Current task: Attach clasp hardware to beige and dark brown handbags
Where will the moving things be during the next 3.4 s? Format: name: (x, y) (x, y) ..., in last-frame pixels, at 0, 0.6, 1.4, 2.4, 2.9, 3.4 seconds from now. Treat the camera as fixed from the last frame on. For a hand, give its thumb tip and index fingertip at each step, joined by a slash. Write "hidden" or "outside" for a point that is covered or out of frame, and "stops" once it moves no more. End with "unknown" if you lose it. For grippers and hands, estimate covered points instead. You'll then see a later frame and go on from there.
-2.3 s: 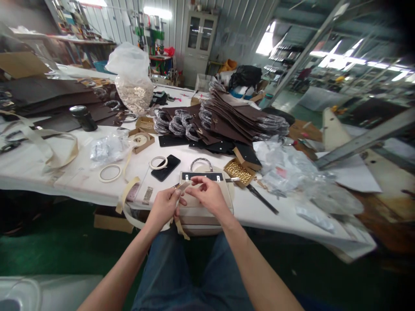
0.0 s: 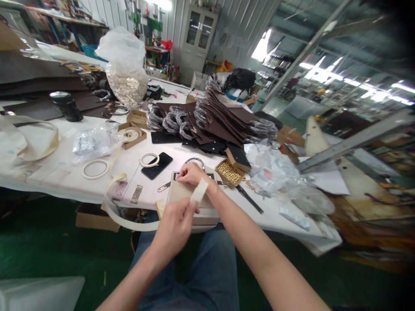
long cream tape strip: (117, 216) (140, 219) (150, 218) (149, 222) stops
left hand: (193, 197)/(194, 211) (212, 199)/(207, 207) (223, 193)/(219, 207) (218, 185)/(221, 192) (218, 188)/(222, 196) unknown
right hand: (180, 178)/(179, 178) (209, 196)/(211, 184) (222, 186)/(220, 188) (212, 175)/(215, 171) (210, 180)/(209, 174) (214, 185)/(210, 178)

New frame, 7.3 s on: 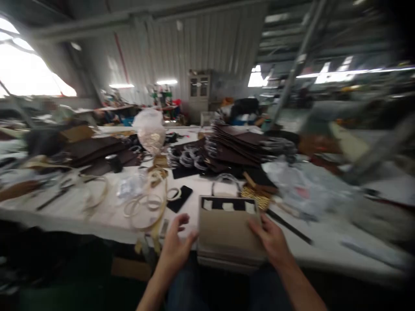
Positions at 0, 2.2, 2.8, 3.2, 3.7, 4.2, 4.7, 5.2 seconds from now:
dark brown handbag panel with beige lining: (230, 232) hidden (256, 243) (234, 240) (227, 225) (221, 213) stops
left hand: (200, 233)/(192, 219) (217, 223)/(228, 218) (207, 197)/(212, 195) (206, 206)/(199, 200) (214, 218)/(200, 202) (202, 228)/(199, 219) (174, 199)/(178, 195) (173, 193)/(176, 192)
right hand: (252, 222)/(250, 217) (262, 285)/(263, 259) (271, 257)/(267, 249) (252, 240)/(256, 238) (245, 243)/(254, 238) (249, 236)/(256, 226) (226, 244)/(224, 238) unknown

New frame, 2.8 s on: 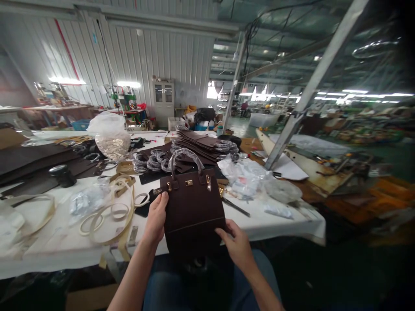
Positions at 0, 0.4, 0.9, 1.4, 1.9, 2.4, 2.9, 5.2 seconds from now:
dark brown handbag panel with beige lining: (193, 212) (188, 220) (182, 210) (174, 200) stops
small white tape roll: (141, 200) (141, 200) (141, 200) (141, 200) (143, 198) (136, 194) (153, 197) hidden
left hand: (168, 193)/(174, 191) (171, 204)/(165, 200) (179, 213)/(165, 201) (168, 224)/(165, 217) (139, 204)/(144, 200) (138, 198)/(141, 197) (146, 199)/(149, 205) unknown
right hand: (218, 229)/(217, 225) (208, 222)/(211, 220) (204, 227)/(210, 220) (205, 219)/(210, 210) (188, 231)/(186, 226) unknown

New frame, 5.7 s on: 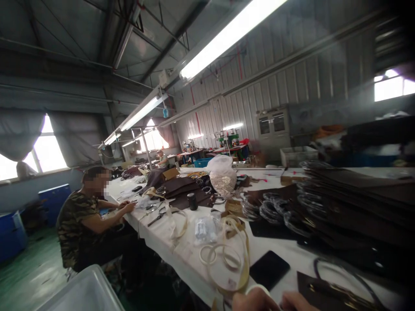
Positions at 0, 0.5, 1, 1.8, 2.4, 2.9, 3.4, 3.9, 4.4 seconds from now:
small white tape roll: hidden (254, 279) (295, 310) (273, 278) (258, 252) (260, 255) stops

